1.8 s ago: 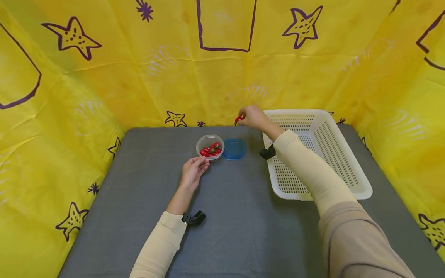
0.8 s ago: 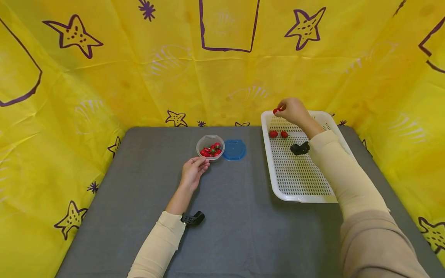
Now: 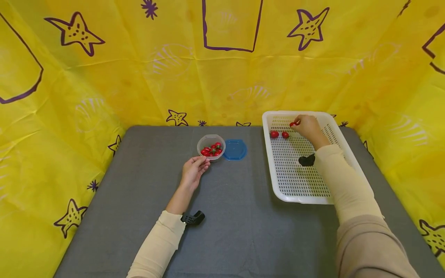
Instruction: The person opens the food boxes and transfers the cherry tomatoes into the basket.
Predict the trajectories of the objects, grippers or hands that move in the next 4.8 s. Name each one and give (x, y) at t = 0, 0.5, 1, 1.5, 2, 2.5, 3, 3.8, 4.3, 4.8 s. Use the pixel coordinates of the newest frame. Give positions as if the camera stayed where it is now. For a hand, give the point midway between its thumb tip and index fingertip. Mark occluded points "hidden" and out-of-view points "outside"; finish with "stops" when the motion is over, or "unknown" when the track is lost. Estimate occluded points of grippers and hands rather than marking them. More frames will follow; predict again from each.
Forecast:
red cherry tomato: (293, 124) (294, 133) stops
right hand: (292, 125) (294, 134) (294, 134) (291, 125) (276, 115) (253, 119) (234, 130) (208, 147) (202, 154) (201, 154)

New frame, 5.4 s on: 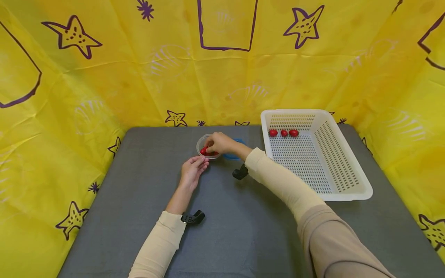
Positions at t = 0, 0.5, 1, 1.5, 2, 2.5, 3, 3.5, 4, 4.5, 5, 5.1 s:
red cherry tomato: (207, 146) (212, 137) (232, 117) (256, 108) (276, 112) (285, 120) (293, 128) (300, 134) stops
right hand: (202, 150) (207, 140) (228, 120) (253, 111) (279, 114) (294, 124) (300, 132) (301, 137) (301, 130) (288, 119) (263, 114) (258, 114)

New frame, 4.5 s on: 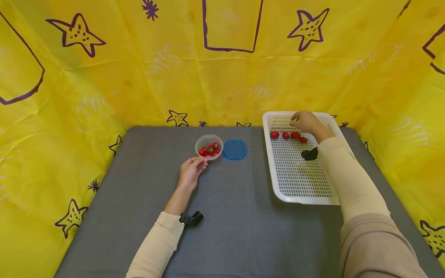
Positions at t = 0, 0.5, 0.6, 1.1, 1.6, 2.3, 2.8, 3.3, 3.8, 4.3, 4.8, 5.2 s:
red cherry tomato: hidden hidden hidden hidden (203, 152) (203, 152) (203, 152) (201, 152) (201, 151) (202, 144) (209, 135) (220, 131)
right hand: (290, 122) (265, 116) (261, 116) (239, 117) (218, 128) (202, 144) (198, 152) (198, 154) (198, 153) (196, 147) (204, 137) (214, 133)

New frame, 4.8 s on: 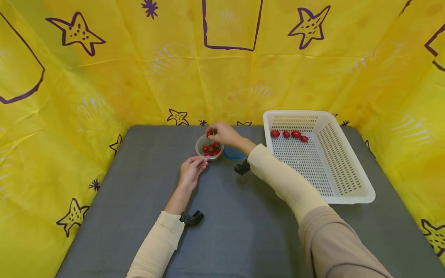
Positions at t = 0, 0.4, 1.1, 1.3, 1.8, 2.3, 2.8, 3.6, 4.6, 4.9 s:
red cherry tomato: (209, 134) (220, 130) (240, 120) (249, 116) (270, 116) (279, 128) (275, 138) stops
right hand: (204, 136) (214, 132) (236, 120) (245, 117) (267, 117) (275, 128) (273, 141) (273, 132) (258, 116) (244, 119)

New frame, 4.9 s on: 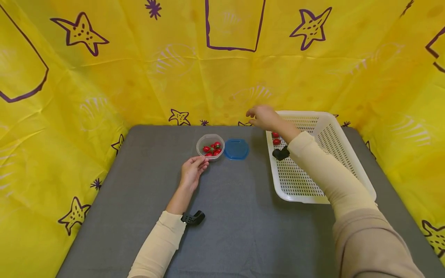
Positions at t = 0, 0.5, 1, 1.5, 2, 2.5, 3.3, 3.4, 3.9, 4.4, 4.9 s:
red cherry tomato: hidden hidden hidden hidden hidden hidden hidden hidden (220, 132) (236, 122) (260, 118)
right hand: (246, 119) (226, 128) (214, 138) (213, 146) (209, 149) (209, 149) (211, 144) (211, 143) (216, 135) (232, 124) (257, 119)

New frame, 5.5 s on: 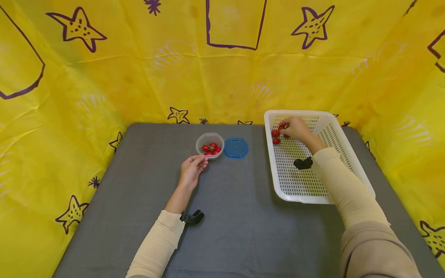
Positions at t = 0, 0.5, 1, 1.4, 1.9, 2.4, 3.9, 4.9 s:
red cherry tomato: (282, 127) (284, 135) (283, 137) stops
right hand: (279, 128) (280, 137) (281, 137) (282, 132) (276, 120) (253, 117) (208, 145) (206, 151)

